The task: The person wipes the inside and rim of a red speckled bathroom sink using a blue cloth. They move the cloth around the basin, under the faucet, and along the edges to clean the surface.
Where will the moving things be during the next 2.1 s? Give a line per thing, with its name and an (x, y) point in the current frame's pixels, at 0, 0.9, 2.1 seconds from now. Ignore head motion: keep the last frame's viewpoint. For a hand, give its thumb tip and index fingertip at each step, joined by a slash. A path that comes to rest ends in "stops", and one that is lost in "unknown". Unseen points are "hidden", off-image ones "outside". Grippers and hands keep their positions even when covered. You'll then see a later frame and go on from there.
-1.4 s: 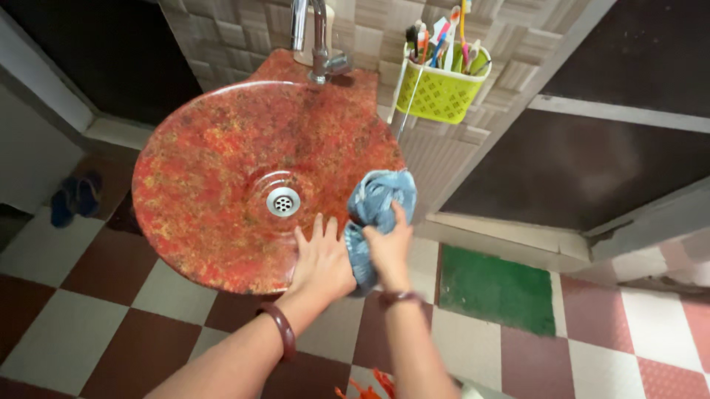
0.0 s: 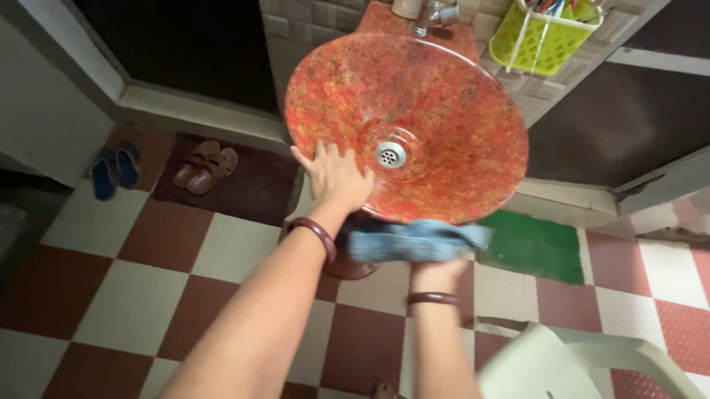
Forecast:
blue cloth: (419, 241) (308, 234) (334, 190)
left hand: (367, 168)/(347, 153) (205, 198)/(222, 188) (336, 157)/(301, 157)
right hand: (484, 224)/(456, 190) (322, 200)/(305, 196) (393, 196)/(406, 200)

